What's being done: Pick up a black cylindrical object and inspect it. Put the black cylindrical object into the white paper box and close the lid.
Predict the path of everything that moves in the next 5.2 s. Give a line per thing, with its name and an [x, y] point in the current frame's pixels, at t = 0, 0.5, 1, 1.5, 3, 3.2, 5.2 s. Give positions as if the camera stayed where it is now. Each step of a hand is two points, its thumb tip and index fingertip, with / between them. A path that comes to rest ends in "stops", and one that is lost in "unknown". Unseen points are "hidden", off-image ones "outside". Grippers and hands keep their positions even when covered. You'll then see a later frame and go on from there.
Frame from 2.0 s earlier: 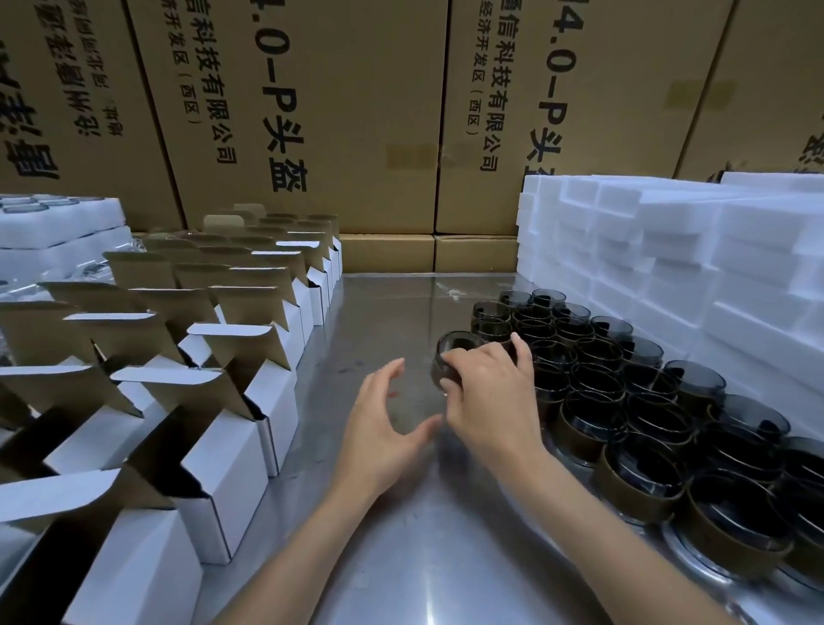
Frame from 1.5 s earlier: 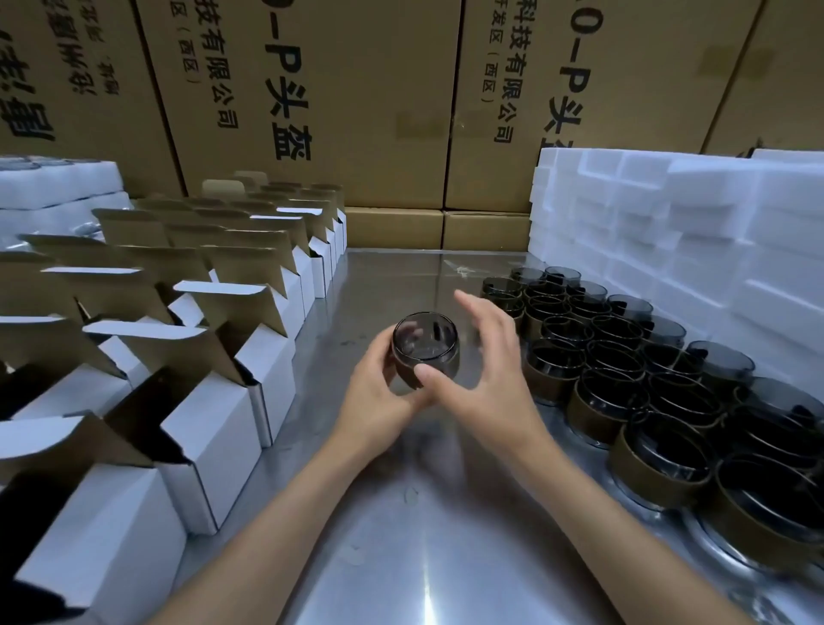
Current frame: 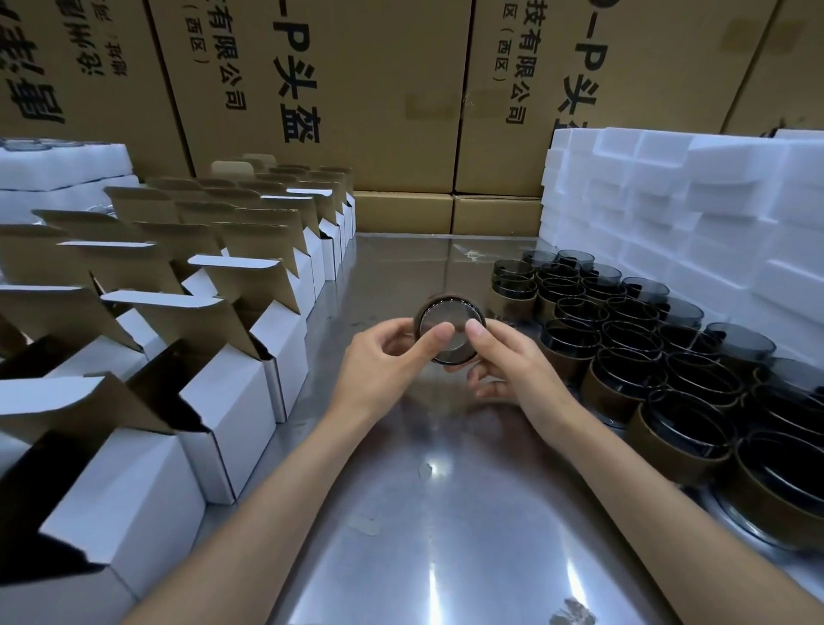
black glass cup with brown sleeve: [449, 330] [454, 334] [444, 326] [446, 331] [452, 332] [450, 348] hidden
white paper box: [97, 515] [97, 515] [97, 515] [97, 515] [97, 515] [97, 515] [423, 347]
left hand: [465, 326]/[447, 336] [464, 374]/[443, 297] [448, 365]/[427, 309] [454, 364]/[435, 301] [441, 362]/[440, 301] [451, 382]/[442, 322] [369, 323]/[387, 327]
right hand: [466, 322]/[449, 331] [463, 376]/[452, 313] [445, 362]/[467, 282] [439, 368]/[462, 289] [456, 361]/[456, 298] [447, 378]/[450, 323] [458, 272]/[468, 298]

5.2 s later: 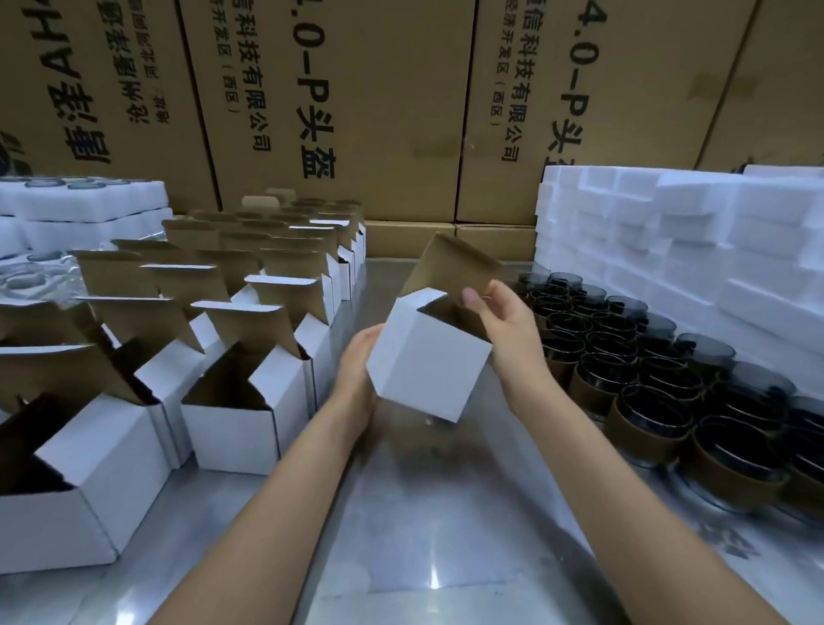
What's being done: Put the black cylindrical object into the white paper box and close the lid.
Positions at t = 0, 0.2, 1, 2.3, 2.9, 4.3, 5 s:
black glass cup with brown sleeve: hidden [463, 383] hidden [487, 357] [432, 318] hidden hidden
white paper box: [431, 354] [419, 364] [426, 375] [426, 374] [432, 383] [434, 377] [432, 374]
left hand: [387, 333]/[401, 335] [371, 317]/[390, 325] [388, 317]/[391, 302] [400, 337]/[411, 313] [406, 335]/[417, 313] [419, 326]/[432, 336] [433, 339]/[436, 334]
right hand: [462, 288]/[470, 308] [444, 296]/[439, 300] [457, 322]/[454, 301] [476, 354]/[477, 343] [440, 334]/[441, 321] [463, 317]/[439, 338] [438, 345]/[435, 322]

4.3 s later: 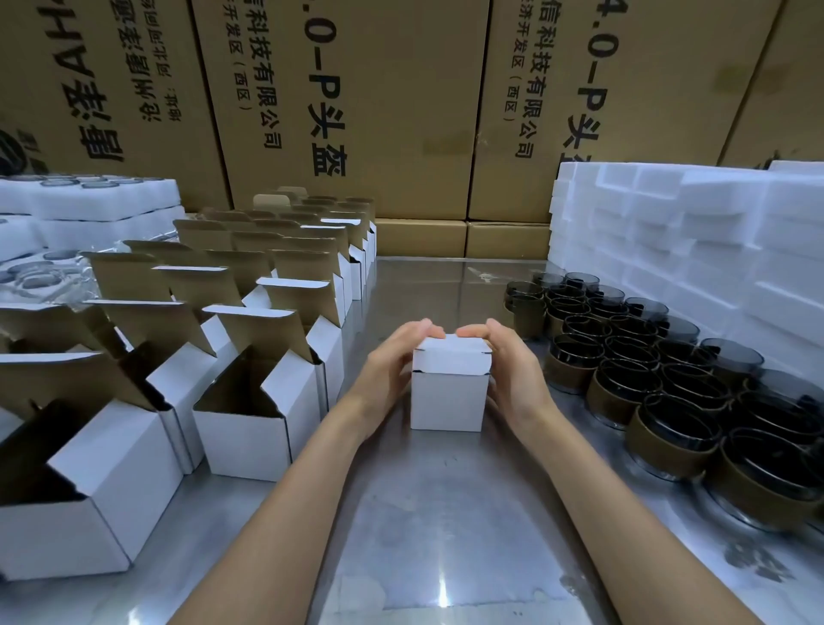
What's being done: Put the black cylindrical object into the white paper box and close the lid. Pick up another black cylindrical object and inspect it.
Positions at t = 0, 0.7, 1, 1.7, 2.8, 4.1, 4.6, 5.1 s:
white paper box: [449, 384] [447, 380] [447, 353] [420, 270] [410, 249] stops
black glass cup with brown sleeve: [527, 313] [527, 313] [527, 313] [527, 313] [527, 313] [516, 329] [466, 340] [459, 348]
left hand: [433, 331]/[447, 340] [448, 344]/[451, 338] [455, 366]/[435, 318] [423, 276]/[399, 254] [424, 260]/[410, 254] [443, 347]/[461, 342] [462, 361]/[445, 322] [467, 369]/[451, 329]
right hand: [479, 322]/[454, 343] [452, 350]/[450, 326] [465, 328]/[474, 313] [423, 322]/[423, 316] [410, 309]/[414, 308] [494, 337]/[504, 322] [468, 356]/[452, 344] [455, 363]/[464, 325]

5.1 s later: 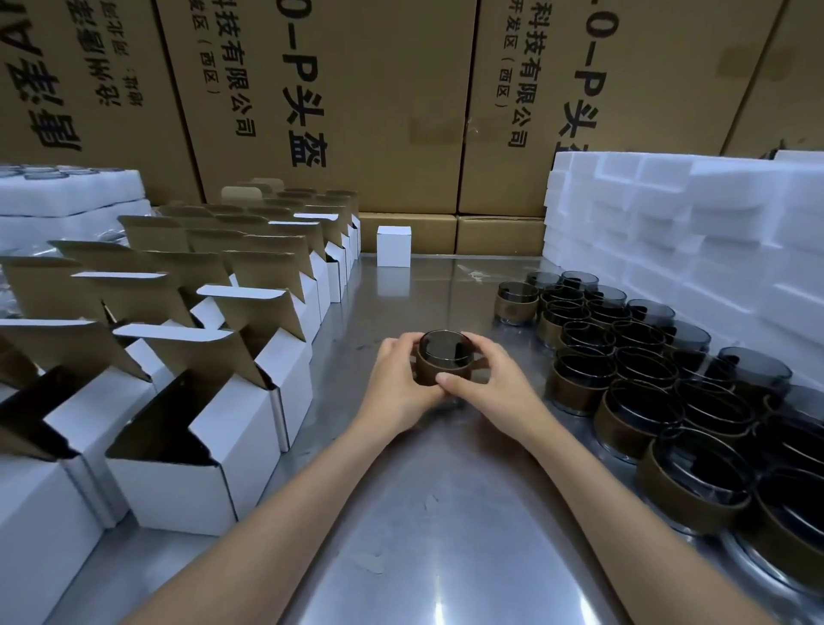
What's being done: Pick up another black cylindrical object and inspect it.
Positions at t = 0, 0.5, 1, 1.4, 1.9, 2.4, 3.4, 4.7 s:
black glass cup with brown sleeve: [444, 360] [447, 348] [467, 346] [457, 339] [460, 339] [452, 338] stops
left hand: [453, 385]/[436, 339] [433, 385]/[441, 320] [475, 373]/[457, 318] [449, 333]/[436, 351] [460, 368]/[442, 315] [457, 374]/[434, 318] [458, 379]/[438, 326] [452, 372]/[431, 316]
right hand: [439, 378]/[450, 334] [437, 383]/[459, 323] [475, 318]/[471, 318] [477, 324]/[452, 350] [462, 365]/[469, 313] [456, 375]/[464, 309] [451, 374]/[467, 315] [437, 369]/[463, 308]

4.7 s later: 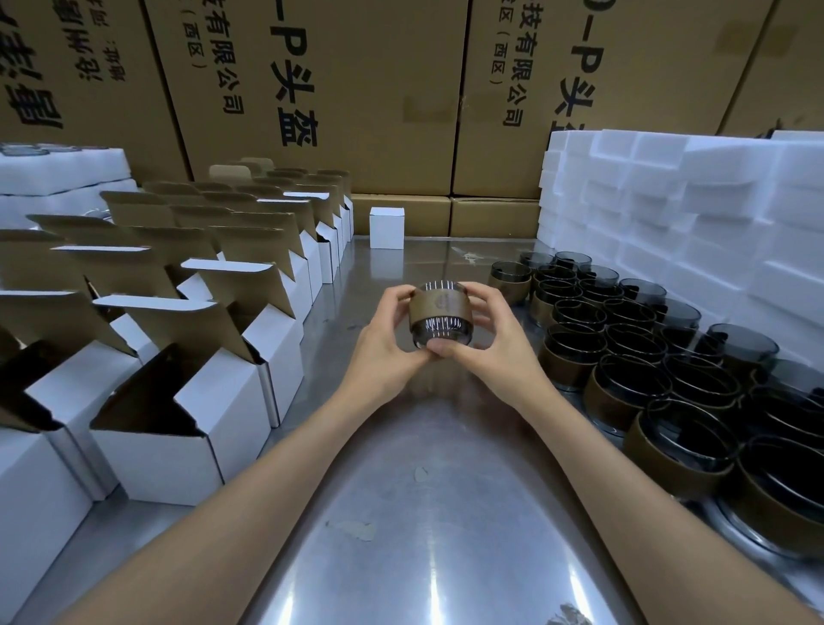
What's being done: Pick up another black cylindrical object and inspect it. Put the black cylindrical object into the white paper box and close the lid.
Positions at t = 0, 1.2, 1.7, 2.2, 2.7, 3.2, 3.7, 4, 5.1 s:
black glass cup with brown sleeve: [440, 316] [453, 346] [438, 362] stops
white paper box: [179, 428] [179, 428] [179, 428] [363, 228] [389, 306] [414, 344] [411, 354] [420, 354] [422, 354]
left hand: [443, 349]/[422, 293] [417, 324]/[440, 304] unknown
right hand: [427, 345]/[454, 284] [447, 357]/[459, 304] [148, 453]/[221, 281] [362, 250]/[452, 185] [392, 310]/[431, 238] [424, 316]/[437, 266] [414, 305]/[445, 279] [464, 303]/[449, 271] [479, 307]/[447, 290]

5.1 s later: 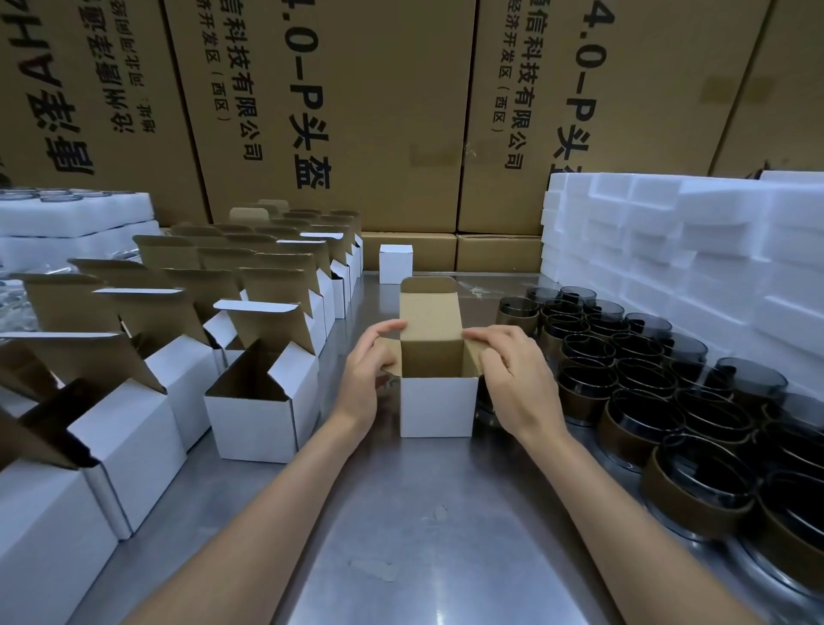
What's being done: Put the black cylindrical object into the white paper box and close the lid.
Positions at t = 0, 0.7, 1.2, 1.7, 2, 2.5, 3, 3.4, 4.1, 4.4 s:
black glass cup with brown sleeve: [487, 402] [487, 402] [494, 383] [447, 308] [435, 346] [432, 359] [441, 365] hidden hidden hidden
white paper box: [436, 389] [428, 379] [421, 372] [436, 390] [434, 390] [435, 391] [441, 389] [441, 388] [442, 390] [440, 374]
left hand: [392, 356]/[415, 328] [447, 372]/[391, 312] [434, 367]/[391, 322] [457, 381]/[414, 327] [453, 379]/[415, 330] [449, 377]/[417, 330] [420, 342]/[417, 317] [410, 348]/[430, 346] [440, 356]/[435, 344] [426, 339]/[417, 320]
right hand: [492, 344]/[460, 327] [530, 337]/[501, 334] [475, 360]/[487, 371] [441, 323]/[450, 327] [435, 355]/[441, 354] [437, 351]/[434, 367] [456, 349]/[463, 311] [467, 351]/[449, 348] [454, 353]/[447, 345] [448, 351]/[451, 332]

